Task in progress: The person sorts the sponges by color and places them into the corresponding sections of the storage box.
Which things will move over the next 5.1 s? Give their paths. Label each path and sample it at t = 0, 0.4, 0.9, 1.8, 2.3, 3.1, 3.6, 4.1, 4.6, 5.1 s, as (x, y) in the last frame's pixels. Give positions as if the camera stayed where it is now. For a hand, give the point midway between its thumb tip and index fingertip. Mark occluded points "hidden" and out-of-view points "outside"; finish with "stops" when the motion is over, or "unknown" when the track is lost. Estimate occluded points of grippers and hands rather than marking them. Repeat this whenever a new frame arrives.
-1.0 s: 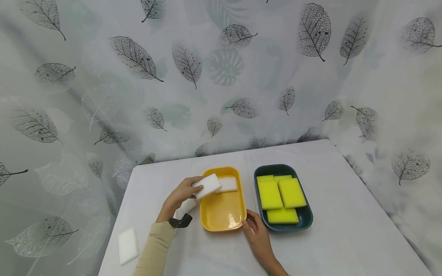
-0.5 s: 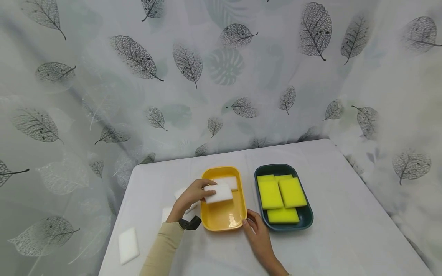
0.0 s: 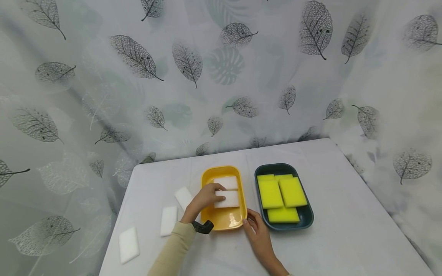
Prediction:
left hand: (227, 195) (228, 198) (228, 198) (226, 195) (226, 195) (218, 198) (199, 201) (181, 211) (176, 218) (168, 223)

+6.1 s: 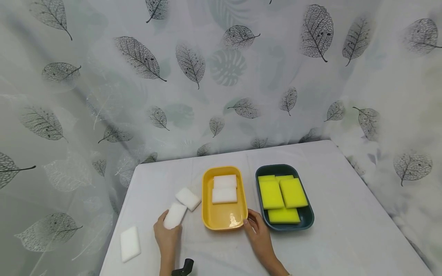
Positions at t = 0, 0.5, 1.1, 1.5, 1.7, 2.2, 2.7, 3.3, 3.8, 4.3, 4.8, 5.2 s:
white sponge: (175, 215) (178, 210) (186, 204) (194, 202) (196, 201) (212, 205) (222, 211) (225, 212) (229, 213) (229, 210) stops
left hand: (174, 220) (177, 213) (186, 207) (194, 206) (197, 206) (211, 209) (221, 214) (222, 216) (225, 217) (224, 213) (226, 212) (228, 208)

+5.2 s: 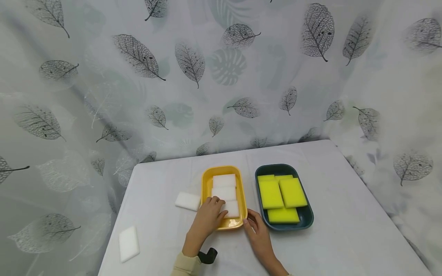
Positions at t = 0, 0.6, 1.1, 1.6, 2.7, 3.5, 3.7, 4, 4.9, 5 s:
white sponge: (187, 201) (187, 201) (187, 201) (187, 201) (186, 203) (184, 208) (183, 209) (185, 211) (183, 207) (184, 206)
left hand: (227, 208) (219, 197) (198, 189) (190, 192) (185, 194) (180, 204) (179, 204) (180, 205) (181, 203) (182, 202)

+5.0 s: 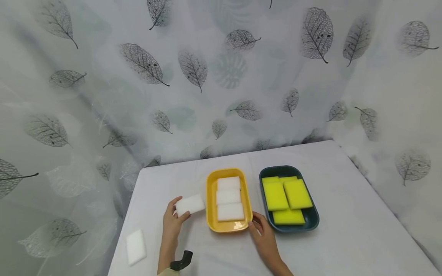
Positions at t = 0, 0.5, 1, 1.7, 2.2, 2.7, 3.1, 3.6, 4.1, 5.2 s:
white sponge: (190, 205) (190, 200) (198, 193) (214, 189) (226, 186) stops
left hand: (187, 205) (188, 201) (195, 196) (212, 191) (221, 189) (224, 188) (225, 188) (224, 189) (225, 189) (198, 199)

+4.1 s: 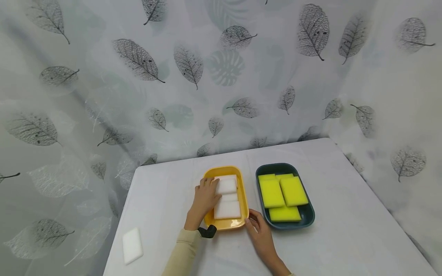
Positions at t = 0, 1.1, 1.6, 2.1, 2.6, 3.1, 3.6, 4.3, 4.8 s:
white sponge: (132, 245) (132, 245) (132, 245) (132, 245) (132, 244) (133, 242) (135, 237) (143, 230) (158, 220)
left hand: (222, 188) (194, 197) (171, 210) (147, 221) (133, 234) (133, 237) (136, 236) (143, 230) (159, 218)

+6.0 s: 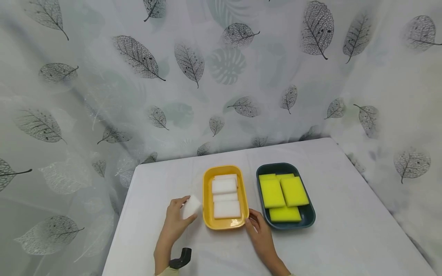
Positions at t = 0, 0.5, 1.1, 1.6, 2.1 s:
white sponge: (191, 208) (208, 205) (225, 205) (228, 202) (227, 202)
left hand: (195, 207) (212, 205) (229, 208) (233, 205) (232, 204)

